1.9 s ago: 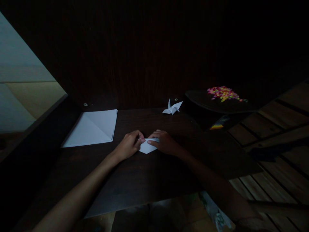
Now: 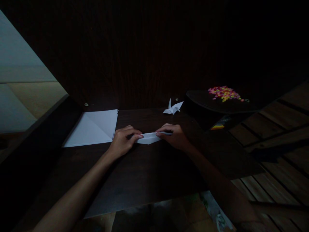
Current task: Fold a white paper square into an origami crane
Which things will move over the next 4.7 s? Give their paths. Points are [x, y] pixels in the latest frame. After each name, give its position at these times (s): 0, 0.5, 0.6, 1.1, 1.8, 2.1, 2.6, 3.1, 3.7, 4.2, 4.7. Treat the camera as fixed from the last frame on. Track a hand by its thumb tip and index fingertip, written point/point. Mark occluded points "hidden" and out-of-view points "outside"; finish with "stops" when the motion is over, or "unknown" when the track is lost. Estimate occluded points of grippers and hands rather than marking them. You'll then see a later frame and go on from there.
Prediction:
left hand: [142, 135]/[143, 136] [143, 135]/[142, 133] [142, 135]/[141, 134] [143, 137]/[140, 136] [140, 133]/[138, 135] [142, 135]/[143, 128] [150, 146]/[151, 137] [149, 147]/[151, 136] [151, 151]/[152, 136] [150, 151]/[154, 136] [149, 148]/[151, 137]
right hand: [157, 134]/[155, 134] [158, 132]/[158, 132] [158, 132]/[158, 132] [159, 131]/[158, 131] [158, 130]/[157, 131] [156, 132]/[155, 133] [154, 135]/[153, 134] [153, 144]/[150, 136] [151, 148]/[149, 136] [151, 148]/[150, 136] [151, 145]/[151, 143]

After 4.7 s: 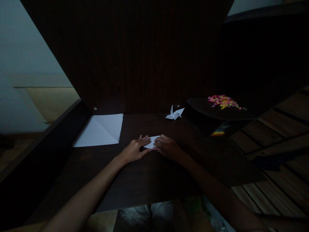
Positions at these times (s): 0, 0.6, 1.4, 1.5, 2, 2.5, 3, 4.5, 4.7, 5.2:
left hand: [151, 151]/[154, 141] [150, 144]/[151, 145] [148, 144]/[148, 147] [148, 144]/[147, 146] [148, 143]/[147, 146] [148, 144]/[151, 143] [147, 145]/[150, 144] [151, 142]/[148, 144] stops
right hand: [153, 149]/[153, 147] [153, 142]/[153, 145] [153, 142]/[155, 143] [153, 142]/[156, 143] [152, 143]/[155, 143] [153, 143]/[155, 142] [158, 143]/[159, 143] [157, 143]/[158, 143] [157, 143]/[159, 143] [160, 143]/[159, 141]

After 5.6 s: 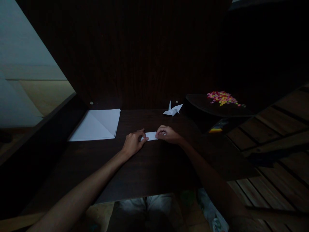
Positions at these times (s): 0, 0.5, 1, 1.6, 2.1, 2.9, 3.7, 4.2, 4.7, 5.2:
left hand: [147, 138]/[146, 139] [142, 138]/[145, 139] [143, 139]/[144, 137] [141, 139]/[146, 140] [140, 138]/[145, 141] [144, 140]/[145, 141] [141, 145]/[144, 138] [145, 141]/[146, 136] [144, 143]/[144, 132] [144, 144]/[145, 130]
right hand: [156, 137]/[156, 137] [155, 139]/[154, 138] [155, 139]/[148, 138] [150, 140]/[147, 139] [148, 139]/[147, 139] [148, 140]/[147, 139] [154, 135]/[152, 134] [149, 138]/[147, 134] [149, 142]/[148, 133] [150, 144]/[146, 133]

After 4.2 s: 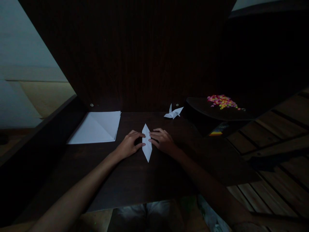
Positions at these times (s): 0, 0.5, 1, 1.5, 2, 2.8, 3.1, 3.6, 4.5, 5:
partly folded white origami paper: [147, 142] [147, 143] [147, 143] [147, 142] [146, 142] [145, 142] [145, 141] [146, 134] [151, 136] [150, 134]
left hand: [145, 144]/[147, 138] [145, 146]/[145, 134] [144, 147]/[145, 133] [144, 146]/[143, 133] [144, 147]/[144, 133] [144, 143]/[142, 132] [144, 141]/[144, 135] [145, 137]/[143, 136] [149, 138]/[151, 135] [150, 140]/[150, 134]
right hand: [150, 140]/[148, 136] [150, 145]/[148, 136] [150, 147]/[147, 136] [150, 147]/[147, 137] [148, 145]/[146, 135] [149, 146]/[146, 140] [147, 144]/[147, 135] [149, 137]/[155, 122] [150, 136]/[148, 139] [149, 136]/[148, 139]

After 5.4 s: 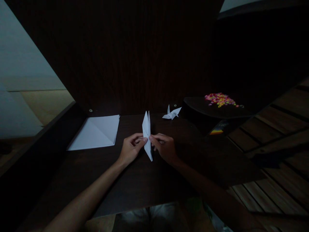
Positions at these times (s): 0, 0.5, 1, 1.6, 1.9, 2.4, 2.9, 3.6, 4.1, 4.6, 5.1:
partly folded white origami paper: [147, 136] [148, 138] [148, 140] [148, 141] [148, 140] [149, 142] [149, 145] [149, 149] [146, 145] stops
left hand: [149, 140]/[148, 137] [149, 140]/[144, 139] [148, 139]/[148, 139] [146, 139]/[146, 138] [148, 140]/[148, 141] [148, 142]/[142, 137] [150, 141]/[147, 138] [152, 143]/[149, 144] [148, 139]/[145, 141] [148, 138]/[143, 135] [143, 144]/[147, 136]
right hand: [150, 138]/[147, 140] [149, 140]/[149, 136] [148, 142]/[148, 140] [151, 140]/[154, 132] [151, 140]/[154, 132] [151, 140]/[157, 130] [149, 141]/[155, 132] [148, 140]/[153, 139] [146, 143]/[151, 143] [148, 140]/[150, 143] [152, 138]/[149, 138]

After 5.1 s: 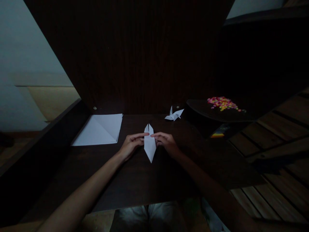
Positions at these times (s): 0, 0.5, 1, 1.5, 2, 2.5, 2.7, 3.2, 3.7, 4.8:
left hand: [146, 143]/[149, 135] [147, 151]/[152, 143] [148, 146]/[150, 145] [149, 144]/[148, 144] [148, 141]/[146, 145] [147, 142]/[145, 145] [147, 141]/[144, 145] [148, 143]/[150, 143] [148, 150]/[150, 146] [147, 139]/[146, 132]
right hand: [154, 137]/[152, 137] [157, 149]/[149, 144] [154, 150]/[150, 144] [152, 143]/[155, 145] [150, 143]/[154, 143] [150, 142]/[153, 144] [150, 143]/[154, 144] [150, 142]/[151, 143] [154, 144]/[152, 145] [151, 141]/[148, 133]

